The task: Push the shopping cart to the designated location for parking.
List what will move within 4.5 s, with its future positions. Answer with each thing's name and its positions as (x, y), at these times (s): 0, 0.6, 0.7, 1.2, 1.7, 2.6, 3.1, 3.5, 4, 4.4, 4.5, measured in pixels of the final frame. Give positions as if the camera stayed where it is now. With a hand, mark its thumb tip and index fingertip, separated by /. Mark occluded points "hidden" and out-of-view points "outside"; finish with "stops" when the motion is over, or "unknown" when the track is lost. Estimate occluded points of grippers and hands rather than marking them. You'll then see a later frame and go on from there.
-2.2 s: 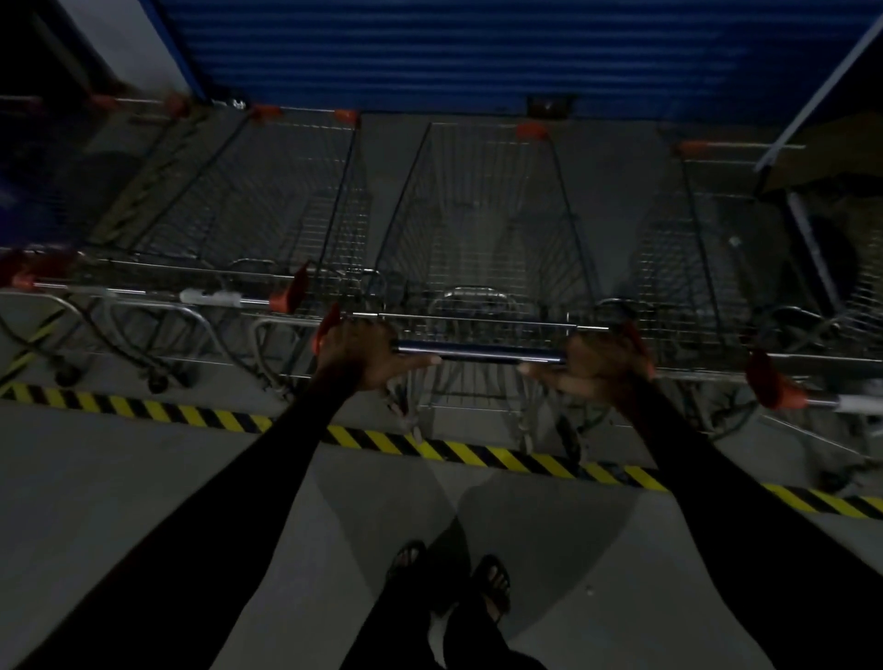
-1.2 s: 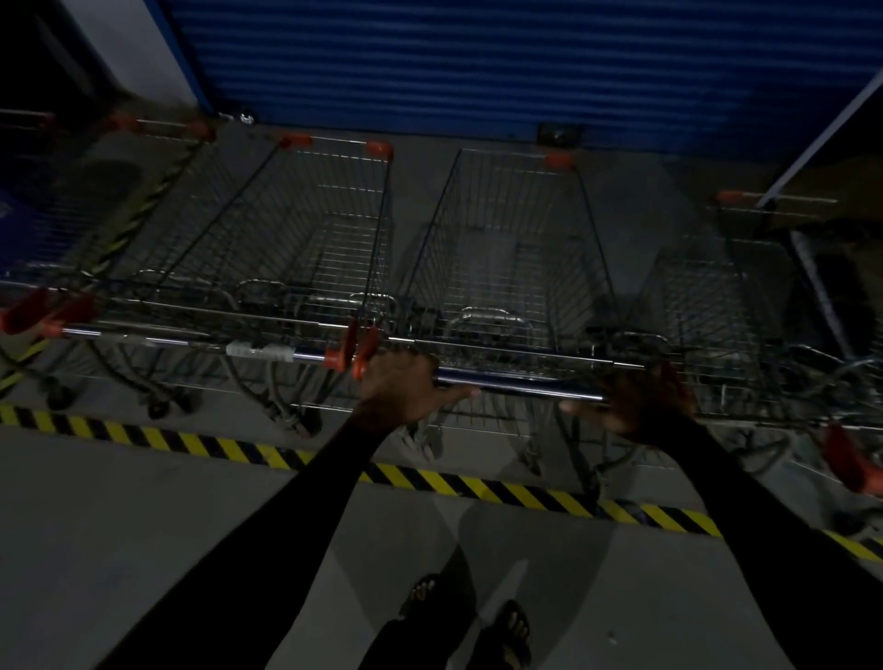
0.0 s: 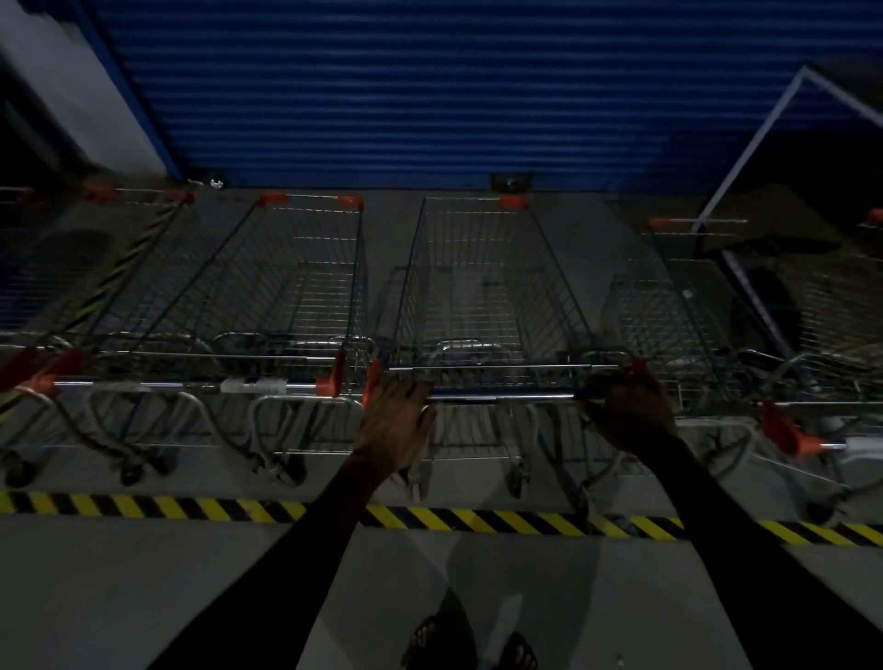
wire shopping cart with plain chrome handle: (480, 315) (478, 317) (478, 318) (480, 318) (485, 318) (490, 332) stops
wire shopping cart with taped handle: (676, 334) (676, 334) (676, 334) (676, 334) (676, 334) (676, 334) (676, 334) (676, 334) (683, 349) (689, 370) (690, 382)
left hand: (431, 403)/(427, 391) (410, 397)/(409, 385) (407, 394)/(408, 380) (426, 404)/(409, 381) (442, 401)/(420, 382) (759, 540)/(759, 501) outside outside outside/(845, 456) outside outside
right hand: (581, 400)/(587, 403) (562, 406)/(571, 404) (558, 403)/(567, 398) (555, 402)/(557, 395) (568, 405)/(567, 390) (858, 590)/outside outside outside outside outside outside

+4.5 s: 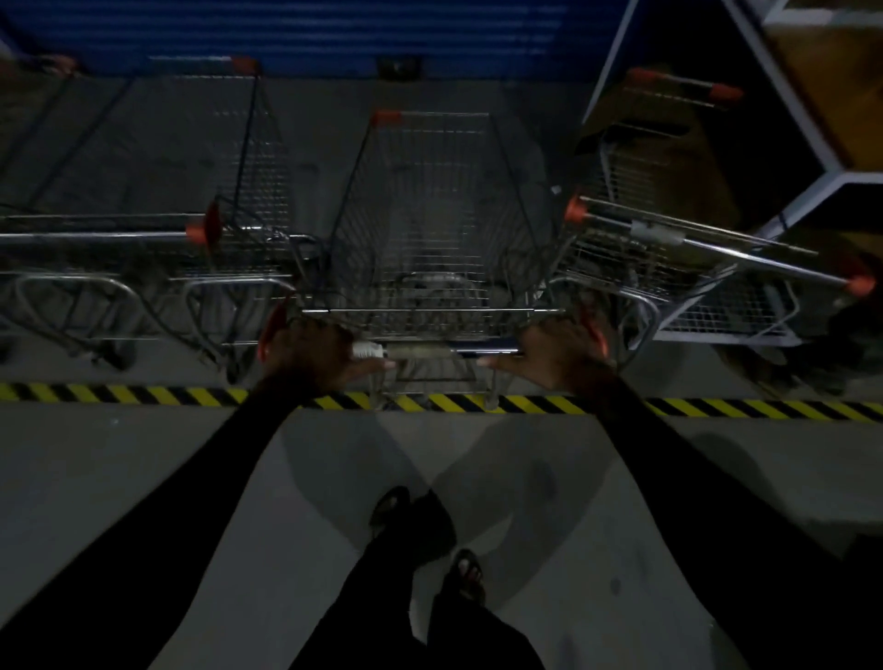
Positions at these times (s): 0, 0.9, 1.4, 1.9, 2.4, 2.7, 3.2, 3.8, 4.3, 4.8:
wire shopping cart with taped handle: (436, 258) (430, 335) (418, 366) (402, 275) (402, 220) (398, 207) (396, 197) (387, 193) (381, 190) (379, 184)
left hand: (392, 363)/(365, 362) (331, 586)/(290, 538) (283, 639)/(220, 609) (309, 407)/(268, 394) (319, 289)/(291, 295) (314, 265)/(276, 275) (311, 246)/(270, 246) (314, 244)/(268, 245) (311, 233)/(299, 241) (301, 247)/(294, 233)
right hand: (480, 360)/(537, 368) (436, 586)/(520, 577) (388, 664)/(473, 630) (385, 406)/(461, 406) (377, 284)/(439, 300) (366, 258)/(421, 276) (366, 241)/(420, 255) (367, 233)/(414, 245) (379, 237)/(413, 249) (413, 234)/(437, 223)

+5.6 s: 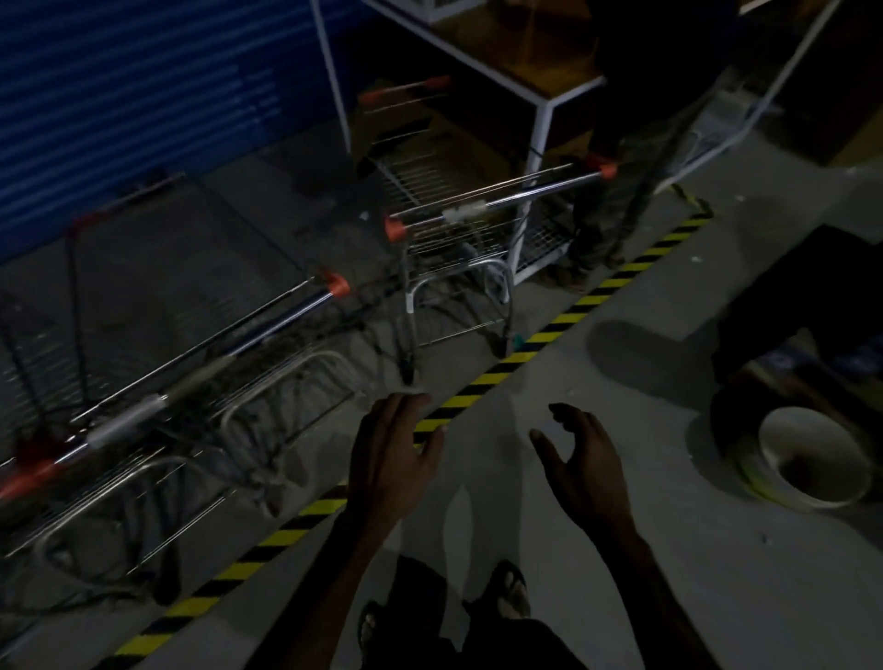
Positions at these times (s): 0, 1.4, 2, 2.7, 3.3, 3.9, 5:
wire shopping cart with white handle label: (448, 193) (433, 194) (443, 223) (487, 275) (471, 282) (406, 226) (375, 220)
left hand: (439, 426)/(429, 406) (473, 204)/(436, 228) (547, 247)/(515, 283) (626, 335)/(564, 363) (607, 348)/(558, 393) (488, 253)/(454, 298) (430, 238)/(399, 274)
right hand: (532, 431)/(549, 406) (543, 203)/(557, 207) (600, 223)/(604, 218) (696, 297)/(703, 289) (674, 310)/(662, 299) (545, 224)/(567, 223) (485, 204)/(500, 208)

